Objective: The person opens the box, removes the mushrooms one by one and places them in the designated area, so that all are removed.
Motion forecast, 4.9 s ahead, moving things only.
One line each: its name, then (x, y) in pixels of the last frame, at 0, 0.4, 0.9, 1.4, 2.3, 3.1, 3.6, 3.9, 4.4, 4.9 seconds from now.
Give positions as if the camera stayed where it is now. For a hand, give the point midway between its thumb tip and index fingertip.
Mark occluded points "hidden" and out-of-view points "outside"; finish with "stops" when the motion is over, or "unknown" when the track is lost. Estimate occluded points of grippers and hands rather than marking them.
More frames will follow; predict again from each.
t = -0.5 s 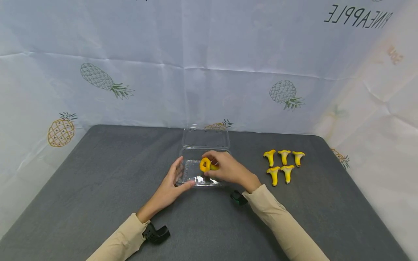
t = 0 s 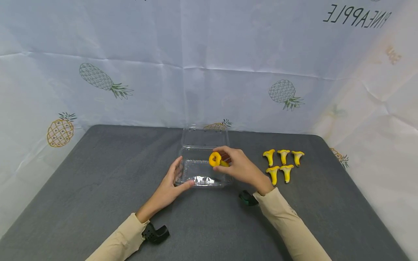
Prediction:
yellow chanterelle mushroom: (217, 160) (228, 159) (241, 160) (254, 163) (279, 162) (294, 162) (298, 166) (302, 168) (303, 172) (302, 174)
right hand: (212, 162) (224, 160) (239, 160) (252, 163) (278, 161) (293, 161) (297, 163) (300, 165) (303, 169) (301, 171)

